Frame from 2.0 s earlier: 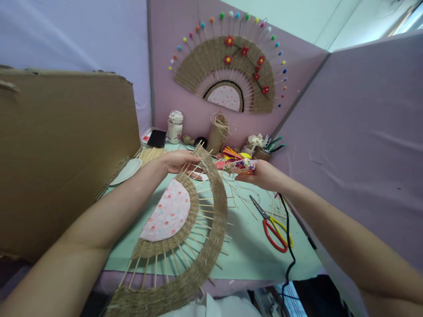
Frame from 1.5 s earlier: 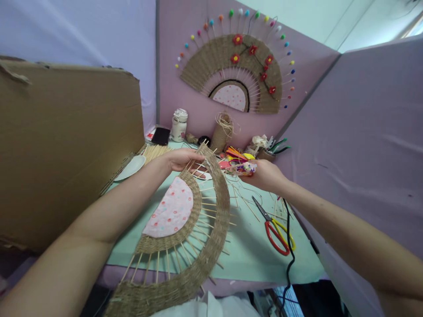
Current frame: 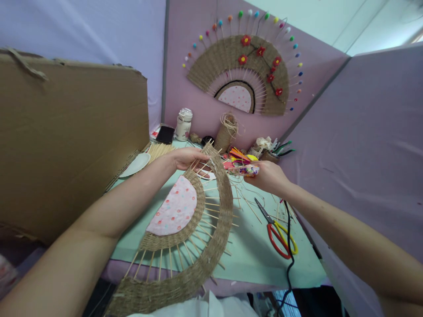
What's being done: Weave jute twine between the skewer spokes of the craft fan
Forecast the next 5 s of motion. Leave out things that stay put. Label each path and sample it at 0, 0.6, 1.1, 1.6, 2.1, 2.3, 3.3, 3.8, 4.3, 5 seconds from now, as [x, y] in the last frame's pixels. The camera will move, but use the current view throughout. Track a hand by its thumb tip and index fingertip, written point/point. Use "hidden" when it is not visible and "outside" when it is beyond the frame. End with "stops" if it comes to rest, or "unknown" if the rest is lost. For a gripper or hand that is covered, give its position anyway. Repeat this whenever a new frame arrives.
floral patterned hot glue gun: [245, 170] [245, 170] [245, 170] [246, 170] [246, 171] [245, 171] [266, 201] [274, 204] stops
right hand: [248, 175]/[250, 176] [248, 175]/[251, 176] [249, 175]/[252, 177] [250, 175]/[252, 177] [249, 176]/[251, 177] [249, 176]/[250, 177] [269, 205]/[269, 199] [233, 160]/[229, 160] [235, 166]/[231, 166] [236, 172]/[241, 166]

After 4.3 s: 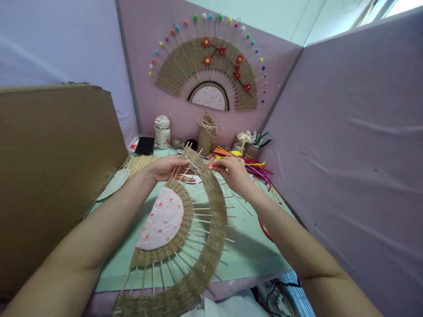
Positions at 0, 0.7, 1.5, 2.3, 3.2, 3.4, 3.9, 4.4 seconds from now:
right hand: [215, 167]/[212, 168] [217, 172]/[221, 166] [223, 167]/[223, 167] [214, 170]/[215, 168] stops

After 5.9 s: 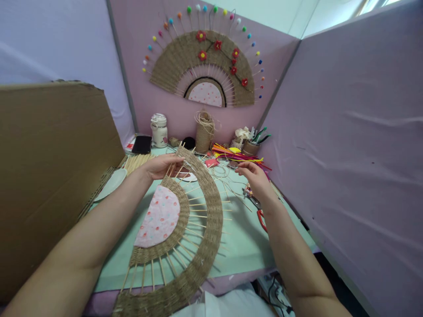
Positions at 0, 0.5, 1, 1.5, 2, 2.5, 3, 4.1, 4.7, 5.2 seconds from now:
floral patterned hot glue gun: [251, 194] [255, 191] [261, 189] [274, 180] [226, 182] [218, 192] [217, 192] [219, 179] [228, 165] [220, 161]
left hand: [186, 160]/[190, 161] [187, 163]/[190, 163] [187, 164]/[191, 163] [188, 164]/[191, 164] [197, 172]/[197, 160] [208, 192]/[211, 191] [208, 194]/[212, 192] [188, 170]/[187, 173] [183, 164]/[199, 168] [186, 157]/[202, 167]
right hand: [239, 168]/[239, 166] [256, 195]/[259, 190] [260, 195]/[266, 188] [267, 183]/[264, 183] [221, 188]/[218, 191] [211, 200]/[213, 202] [212, 202]/[213, 203] [214, 184]/[218, 187] [216, 173]/[219, 170] [210, 173]/[218, 161]

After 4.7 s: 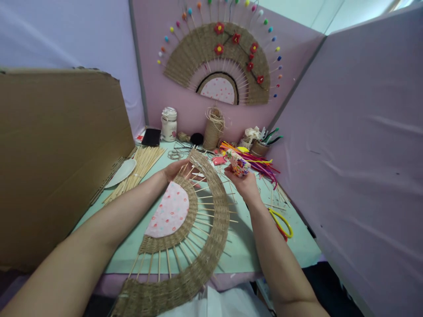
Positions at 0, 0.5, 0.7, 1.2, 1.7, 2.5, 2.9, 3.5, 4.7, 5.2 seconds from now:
floral patterned hot glue gun: [238, 163] [230, 159] [227, 157] [230, 159] [245, 158] [246, 165] stops
left hand: [193, 158]/[208, 164] [196, 152]/[211, 163] [195, 154]/[213, 162] [202, 153]/[213, 163] [188, 145]/[208, 161] [191, 146]/[212, 158] stops
right hand: [225, 170]/[228, 168] [218, 169]/[227, 158] [217, 171]/[226, 159] [217, 171]/[225, 161] [231, 164]/[235, 159] [239, 173]/[241, 176] [238, 173]/[238, 174] stops

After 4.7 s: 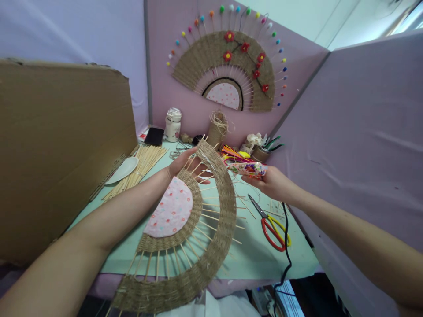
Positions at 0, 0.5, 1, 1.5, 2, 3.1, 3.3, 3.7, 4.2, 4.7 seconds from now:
right hand: [243, 178]/[240, 176] [243, 178]/[242, 178] [243, 178]/[244, 180] [243, 178]/[244, 180] [243, 179]/[246, 182] stops

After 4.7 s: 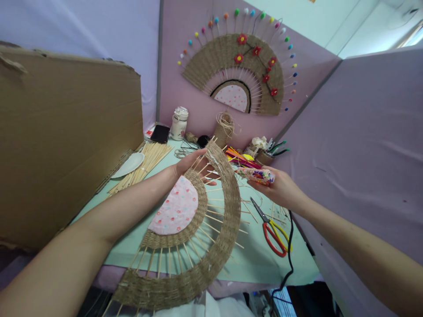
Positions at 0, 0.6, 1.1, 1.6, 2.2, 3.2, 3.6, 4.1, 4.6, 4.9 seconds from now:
woven jute fan with bare skewer spokes: [189, 227] [189, 227] [190, 227] [190, 227] [189, 227] [188, 226] [180, 226] [180, 225] [178, 230] [178, 230]
floral patterned hot glue gun: [259, 176] [259, 176] [259, 176] [259, 176] [260, 176] [282, 201] [285, 205] [290, 210] stops
left hand: [209, 149]/[225, 161] [208, 149]/[224, 161] [209, 149]/[225, 162] [209, 149]/[225, 161] [208, 149]/[224, 162] [205, 151]/[217, 160] [193, 150]/[207, 158] [193, 151]/[204, 160] stops
right hand: [250, 180]/[254, 183] [250, 179]/[255, 184] [250, 179]/[256, 184] [250, 179]/[255, 184] [251, 180]/[256, 184] [281, 207]/[281, 204] [263, 186]/[259, 181] [225, 174]/[222, 175] [225, 161]/[219, 162] [224, 163]/[218, 164]

